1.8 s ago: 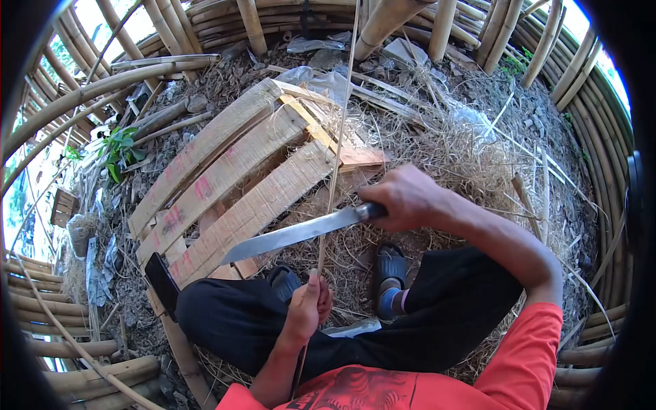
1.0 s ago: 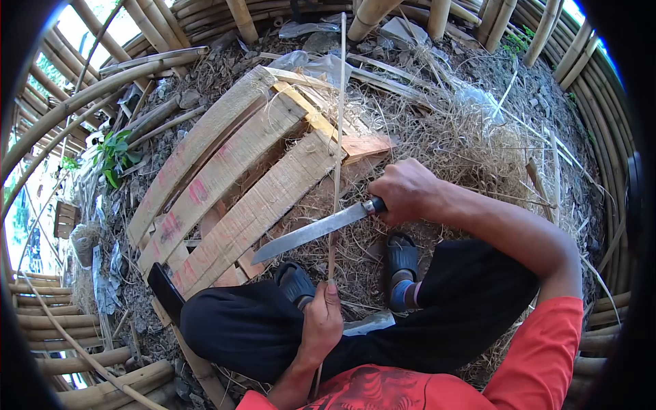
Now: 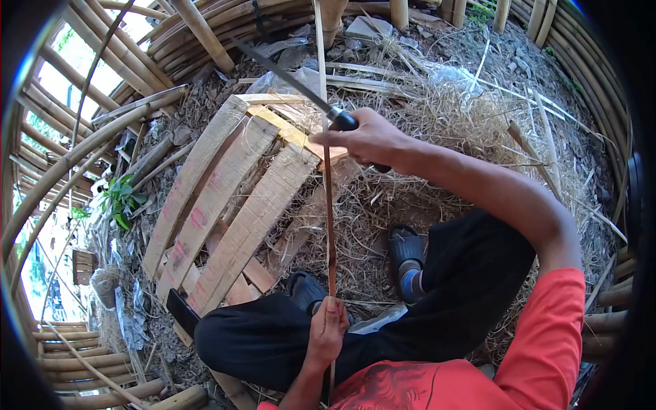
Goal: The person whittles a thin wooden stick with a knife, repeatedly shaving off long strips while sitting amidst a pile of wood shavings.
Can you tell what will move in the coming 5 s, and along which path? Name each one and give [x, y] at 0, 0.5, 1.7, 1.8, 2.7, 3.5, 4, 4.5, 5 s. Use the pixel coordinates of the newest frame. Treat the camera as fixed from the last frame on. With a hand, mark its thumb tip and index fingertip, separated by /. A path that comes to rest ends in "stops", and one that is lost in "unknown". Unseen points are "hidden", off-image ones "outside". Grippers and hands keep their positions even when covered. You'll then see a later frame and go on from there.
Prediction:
long knife with black handle: [308, 94] [269, 126] [298, 214] [301, 211] [358, 108] [442, 72] [430, 46] [322, 96] [344, 168]
thin bamboo stick: [329, 190] [315, 199] [296, 193] [297, 189] [347, 202] [336, 198] [342, 197] [336, 232] [313, 228]
left hand: [331, 301]/[340, 317] [309, 277]/[329, 273] [304, 277]/[320, 287] [304, 272]/[320, 283] [324, 316]/[331, 329] [317, 315]/[328, 327] [320, 314]/[334, 328] [326, 295]/[344, 304] [314, 296]/[328, 306]
right hand: [315, 140]/[340, 148] [302, 179]/[329, 183] [365, 177]/[365, 173] [365, 169]/[367, 166] [403, 109]/[411, 113] [466, 93]/[470, 90] [437, 80]/[445, 89] [330, 140]/[344, 149] [345, 188]/[357, 179]

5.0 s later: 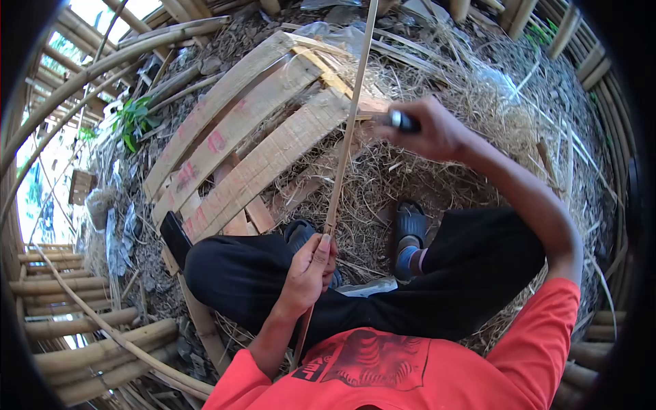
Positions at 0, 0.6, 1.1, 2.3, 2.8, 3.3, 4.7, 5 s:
long knife with black handle: [387, 119] [300, 231] [309, 206] [428, 52] [451, 59] [431, 59] [545, 148] [548, 154]
thin bamboo stick: [341, 169] [322, 159] [324, 158] [377, 165] [380, 173] [372, 184] [349, 155] [339, 158]
left hand: [325, 239]/[335, 254] [312, 229]/[327, 244] [318, 224]/[329, 241] [324, 299]/[325, 311] [315, 297]/[321, 309] [309, 305]/[315, 319] [320, 287]/[324, 290] [310, 292]/[314, 294]
right hand: [384, 137]/[397, 134] [377, 196]/[376, 180] [381, 169]/[382, 159] [472, 76]/[472, 80] [478, 85]/[484, 83] [478, 86]/[481, 76] [558, 116]/[557, 118] [565, 122]/[564, 123]

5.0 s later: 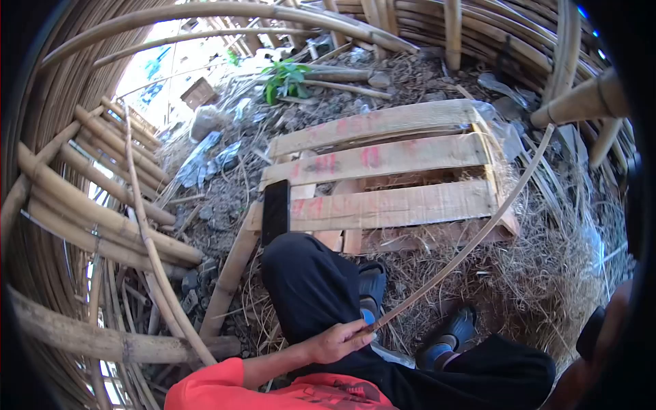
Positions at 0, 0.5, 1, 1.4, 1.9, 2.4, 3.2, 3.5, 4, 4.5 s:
long knife with black handle: [591, 333] hidden [596, 339] [595, 320] [606, 297] [613, 286] [607, 319] [608, 319] [610, 317] hidden
thin bamboo stick: [466, 249] [448, 251] [470, 240] [468, 222] [463, 220] [437, 225] [436, 231] stops
left hand: [372, 336]/[370, 338] [358, 340]/[355, 342] [375, 328]/[376, 327] [387, 308]/[390, 308] [391, 309]/[391, 305] [372, 318]/[376, 312] [372, 321]/[377, 316] [370, 324]/[377, 317] [368, 327]/[374, 319] [367, 328]/[374, 319]

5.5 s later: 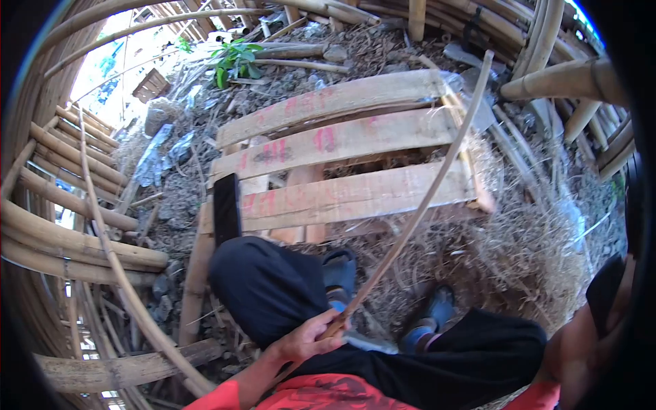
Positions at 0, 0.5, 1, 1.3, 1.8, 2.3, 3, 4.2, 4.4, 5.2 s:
long knife with black handle: [607, 287] hidden hidden hidden hidden [408, 219] [401, 251] [487, 178] [536, 167] [577, 222]
thin bamboo stick: [415, 220] [436, 213] [452, 212] [440, 223] [393, 242] [446, 198] [470, 213] [455, 218] [473, 230] [478, 278]
left hand: [338, 344]/[348, 326] [347, 346]/[357, 329] [348, 350]/[359, 334] [343, 355]/[352, 336] [340, 318]/[354, 323] [381, 273]/[387, 301] [424, 262]/[418, 297] [414, 273]/[404, 301] [411, 297]/[397, 321] [382, 333]/[362, 347]

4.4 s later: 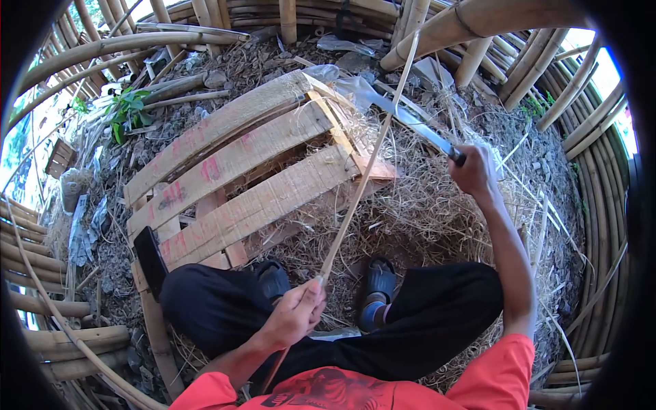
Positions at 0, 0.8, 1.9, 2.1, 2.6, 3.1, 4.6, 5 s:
long knife with black handle: [413, 123] [483, 154] [476, 127] [401, 171] [324, 269] [334, 244] [492, 178] [399, 193]
thin bamboo stick: [354, 203] [388, 242] [365, 215] [369, 212] [351, 215] [337, 221] [345, 253] [265, 249]
left hand: [317, 281]/[317, 306] [313, 321]/[304, 340] [314, 296]/[315, 311] [320, 291]/[323, 308] [322, 281]/[329, 300] [314, 281]/[317, 303] [278, 310]/[264, 312] [262, 261]/[223, 243]
right hand: [455, 158]/[459, 162] [503, 186]/[504, 191] [475, 174]/[480, 185] [446, 203]/[455, 202] [390, 262]/[395, 246] [400, 231]/[399, 226] [475, 174]/[486, 150] [434, 242]/[434, 202]

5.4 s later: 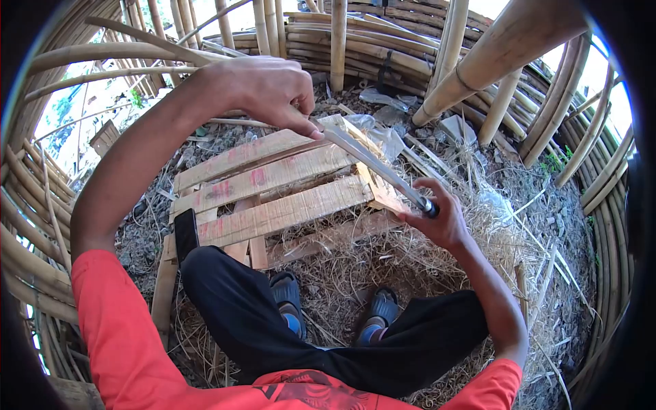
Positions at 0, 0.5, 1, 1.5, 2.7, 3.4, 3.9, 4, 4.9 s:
long knife with black handle: [387, 172] [385, 132] [354, 111] [366, 132] [325, 226] [362, 181] [340, 220] [360, 168] [346, 217]
thin bamboo stick: [302, 121] [365, 99] [346, 132] [300, 89] [350, 204] [349, 222] [350, 220] [352, 215] [345, 226]
left hand: [312, 133]/[276, 119] [333, 70]/[321, 26] [340, 137]/[350, 152] [299, 94]/[300, 98] [326, 241]/[329, 229] [330, 251]/[333, 236] [334, 248]/[337, 232] [336, 250]/[339, 234] [325, 254]/[329, 262]
right hand: [403, 215]/[416, 197] [387, 192]/[390, 202] [344, 177]/[339, 177] [391, 168]/[404, 172] [381, 217]/[389, 216] [409, 194]/[412, 194] [404, 201]/[407, 199] [407, 191]/[412, 192] [394, 218]/[397, 214]

